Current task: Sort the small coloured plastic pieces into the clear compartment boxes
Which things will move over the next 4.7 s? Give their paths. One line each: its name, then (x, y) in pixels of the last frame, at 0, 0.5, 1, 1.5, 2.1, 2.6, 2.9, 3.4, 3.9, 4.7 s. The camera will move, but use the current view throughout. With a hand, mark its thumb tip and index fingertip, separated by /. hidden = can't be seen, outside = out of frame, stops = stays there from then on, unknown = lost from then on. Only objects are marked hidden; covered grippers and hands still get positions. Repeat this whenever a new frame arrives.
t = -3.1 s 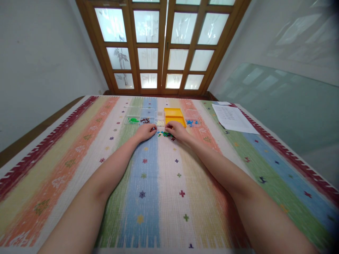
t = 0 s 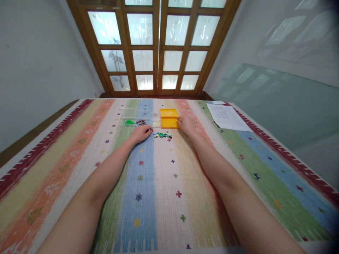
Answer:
small blue plastic piece: (179, 120) (176, 121) (174, 121) (172, 122) (178, 117) (188, 117) (187, 118) hidden hidden hidden
small dark brown plastic piece: hidden hidden hidden hidden hidden hidden hidden (159, 137) (159, 137) (151, 121)
left hand: (151, 132)/(153, 132) (152, 131)/(153, 132) (152, 131)/(153, 132) (152, 131)/(153, 132) (152, 132)/(153, 132) (152, 132)/(153, 133) (153, 133)/(155, 134) (157, 138)/(161, 137) (159, 138)/(160, 138) (152, 123)/(152, 122)

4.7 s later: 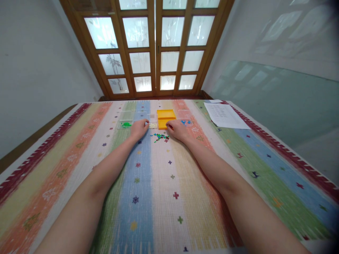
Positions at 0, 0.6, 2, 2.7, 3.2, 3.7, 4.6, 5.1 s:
left hand: (149, 125)/(149, 124) (161, 140)/(163, 136) (154, 136)/(159, 134) (151, 131)/(154, 131) (151, 131)/(154, 131) stops
right hand: (169, 127)/(167, 127) (169, 127)/(166, 127) (165, 134)/(163, 134) (160, 136)/(158, 137) (159, 138)/(157, 139) (158, 136)/(157, 137) (160, 126)/(159, 128) (162, 132)/(161, 133)

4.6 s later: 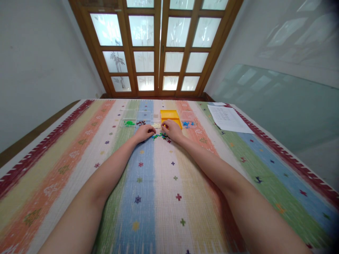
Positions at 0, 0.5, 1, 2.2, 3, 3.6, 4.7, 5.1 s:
small blue plastic piece: hidden hidden hidden (164, 135) (163, 135) (178, 121) hidden hidden
left hand: (153, 133)/(155, 134) (154, 133)/(155, 134) (152, 130)/(154, 130) (151, 137)/(153, 137) (152, 134)/(152, 135) (152, 133)/(152, 135) (153, 140)/(155, 140) (153, 141)/(154, 141)
right hand: (163, 127)/(162, 128) (165, 133)/(164, 134) (166, 133)/(164, 134) (166, 134)/(164, 135) (165, 136)/(162, 136) (179, 121)/(179, 123) (179, 124)/(177, 123) (174, 127)/(172, 126)

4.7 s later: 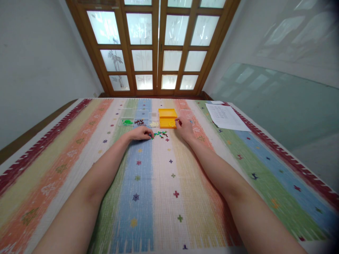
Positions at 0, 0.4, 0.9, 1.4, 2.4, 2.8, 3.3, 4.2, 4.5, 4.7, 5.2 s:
small green plastic piece: (153, 138) (153, 138) (148, 128) (121, 118) hidden hidden hidden hidden hidden hidden hidden
small dark brown plastic piece: hidden hidden hidden hidden (154, 135) (154, 135) (154, 134) (136, 119) (136, 119) hidden hidden
left hand: (151, 139)/(153, 139) (151, 140)/(153, 139) (148, 129)/(148, 129) (121, 121)/(121, 120) (152, 137)/(154, 136) (152, 136)/(153, 136) (154, 135)/(154, 135) (136, 119)/(136, 120) (136, 119)/(135, 120) (141, 121)/(141, 122) (155, 133)/(154, 132)
right hand: (177, 122)/(175, 121) (172, 125)/(170, 125) (171, 126)/(169, 126) (171, 127)/(168, 126) stops

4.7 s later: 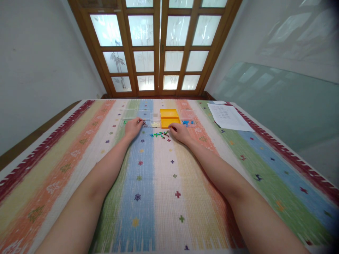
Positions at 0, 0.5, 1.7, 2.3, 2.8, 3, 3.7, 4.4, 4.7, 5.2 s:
small dark brown plastic piece: hidden (156, 133) (152, 127) (144, 122) hidden hidden hidden hidden hidden hidden
small dark brown plastic piece: hidden hidden hidden hidden hidden hidden (163, 136) (144, 122) (139, 121) (139, 121)
left hand: (143, 122)/(142, 122) (157, 133)/(156, 133) (151, 128)/(151, 127) (143, 123)/(143, 122) (151, 128)/(152, 126) (160, 136)/(163, 134) (162, 138)/(164, 137) (143, 122)/(142, 122) (138, 121)/(139, 120) (138, 122)/(139, 121)

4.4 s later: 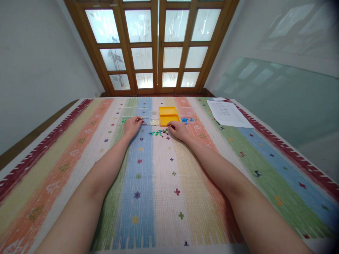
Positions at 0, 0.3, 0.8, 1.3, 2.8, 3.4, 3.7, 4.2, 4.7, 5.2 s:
small green plastic piece: hidden hidden hidden hidden hidden hidden hidden hidden (154, 131) (144, 121)
left hand: (142, 121)/(141, 120) (137, 120)/(138, 118) (137, 120)/(138, 119) (135, 121)/(137, 119) (146, 123)/(147, 122) (136, 120)/(137, 118) (136, 120)/(136, 118) (147, 126)/(148, 124) (155, 133)/(154, 132) (144, 121)/(144, 121)

